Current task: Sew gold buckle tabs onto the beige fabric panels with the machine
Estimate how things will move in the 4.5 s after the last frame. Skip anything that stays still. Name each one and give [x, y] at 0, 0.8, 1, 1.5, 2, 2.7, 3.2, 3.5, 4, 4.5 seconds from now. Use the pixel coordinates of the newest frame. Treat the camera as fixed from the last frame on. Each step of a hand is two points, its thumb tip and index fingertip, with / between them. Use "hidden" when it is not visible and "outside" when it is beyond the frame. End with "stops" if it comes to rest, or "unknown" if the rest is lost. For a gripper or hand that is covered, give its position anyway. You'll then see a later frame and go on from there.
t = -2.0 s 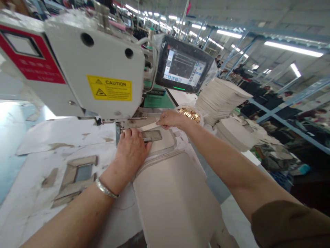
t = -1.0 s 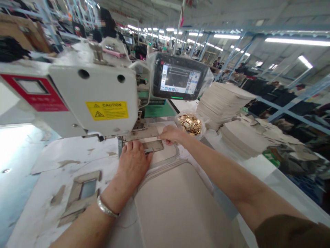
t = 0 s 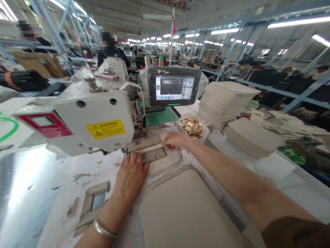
beige fabric panel: [157, 157] [134, 166] [126, 168] [129, 163] [146, 157] [153, 158] [157, 153] [173, 144] [189, 142] [253, 197]
beige tab with gold buckle: [154, 147] [135, 153] [128, 156] [133, 150] [148, 146] [153, 148] [156, 145] [174, 137] [193, 137] [258, 188]
beige fabric panel: [183, 214] [183, 214] [183, 214] [183, 214] [183, 214] [183, 214] [183, 214] [183, 214] [183, 214] [197, 224]
left hand: [146, 163]/[141, 156] [123, 171]/[114, 170] [115, 175]/[105, 174] [121, 170]/[114, 166] [130, 170]/[127, 161] [134, 183]/[136, 173] [141, 189]/[143, 183] [143, 190]/[145, 183] [169, 190]/[167, 179] [169, 192]/[171, 197]
right hand: [163, 147]/[165, 147] [144, 151]/[147, 152] [137, 154]/[140, 155] [141, 149]/[143, 150] [157, 145]/[159, 145] [161, 147]/[164, 146] [166, 140]/[168, 138] [181, 132]/[182, 128] [211, 136]/[212, 130] [233, 176]/[220, 159]

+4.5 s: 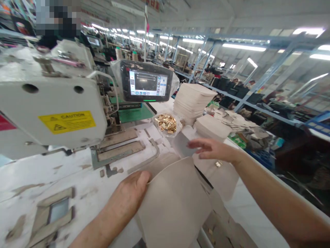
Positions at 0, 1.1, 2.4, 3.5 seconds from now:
beige fabric panel: [173, 201] [160, 157] [129, 154] [127, 155]
left hand: [147, 181]/[150, 186] [143, 191]/[144, 173] [132, 193]/[125, 174] [128, 191]/[124, 174]

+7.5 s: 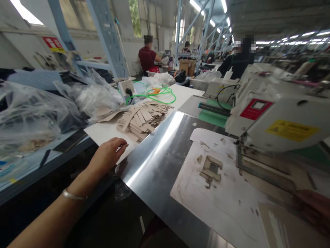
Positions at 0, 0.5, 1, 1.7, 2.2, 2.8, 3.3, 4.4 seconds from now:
beige fabric tab: hidden hidden [235, 160] [267, 170] [295, 180] [278, 169] [283, 170] [288, 170]
gold buckle: hidden hidden [300, 189] [308, 186] [316, 183] [289, 173] [296, 174] [303, 176]

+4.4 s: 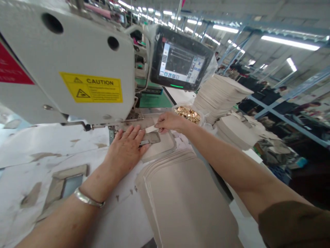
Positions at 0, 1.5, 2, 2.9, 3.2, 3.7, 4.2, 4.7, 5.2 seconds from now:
beige fabric panel: [156, 141] [156, 141] [156, 141] [153, 141] [147, 142] [125, 148] [115, 144] [136, 139] [145, 136]
beige fabric tab: [151, 129] [151, 130] [155, 130] [146, 131] [140, 132] [119, 135] [109, 133] [132, 130] [141, 128]
gold buckle: [158, 127] [159, 129] [161, 131] [161, 130] [155, 131] [135, 134] [128, 130] [148, 128] [157, 126]
left hand: [147, 144]/[144, 131] [147, 144]/[144, 130] [159, 142]/[158, 131] [134, 148]/[131, 139] [130, 148]/[124, 142] [111, 153]/[96, 149] [102, 151]/[89, 144] [115, 151]/[112, 141] [139, 156]/[140, 148]
right hand: [155, 128]/[159, 127] [156, 130]/[158, 127] [157, 130]/[158, 129] [157, 130]/[160, 131] [152, 131]/[155, 131] [134, 134]/[135, 135] [127, 132]/[128, 133] [146, 129]/[148, 130] [154, 128]/[157, 127]

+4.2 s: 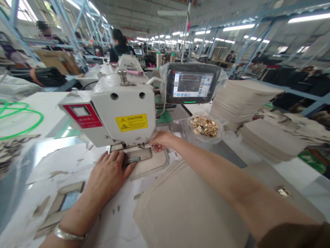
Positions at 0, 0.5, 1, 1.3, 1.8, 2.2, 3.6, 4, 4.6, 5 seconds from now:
beige fabric panel: [143, 158] [158, 153] [165, 149] [166, 150] [223, 141] [269, 183] hidden hidden hidden hidden
beige fabric tab: [138, 148] [155, 144] [162, 142] [163, 143] [226, 139] [268, 183] hidden hidden hidden hidden
gold buckle: [152, 145] [168, 142] [175, 139] [177, 140] [244, 133] [303, 194] hidden hidden hidden hidden
beige fabric panel: [187, 210] [187, 210] [187, 210] [187, 210] [187, 210] [187, 210] outside outside [173, 152] [166, 152]
left hand: [134, 163]/[125, 158] [144, 164]/[140, 155] [162, 168]/[162, 161] [213, 200]/[207, 175] [209, 198]/[204, 173] [208, 197]/[202, 173] unknown
right hand: [151, 146]/[152, 148] [166, 143]/[168, 143] [173, 141]/[176, 140] [175, 141]/[177, 142] [239, 134]/[243, 133] [290, 194]/[290, 193] outside/[225, 214] [240, 218]/[234, 216] [183, 139]/[182, 139] [179, 139]/[178, 134]

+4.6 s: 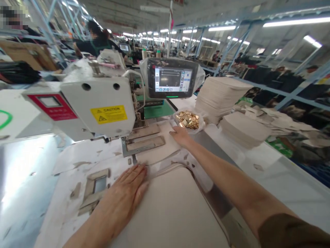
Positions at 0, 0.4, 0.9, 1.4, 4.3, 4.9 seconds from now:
gold buckle: hidden hidden hidden hidden [182, 118] [181, 128]
left hand: [146, 186]/[149, 170] [144, 185]/[142, 166] [148, 177]/[147, 164] [148, 180]/[148, 167] [139, 166]/[141, 163] [141, 167]/[143, 163]
right hand: [168, 132]/[167, 133] [164, 132]/[164, 128] [175, 158]/[169, 149] [173, 150]/[171, 150] [183, 119]/[181, 117] [181, 131]/[183, 130]

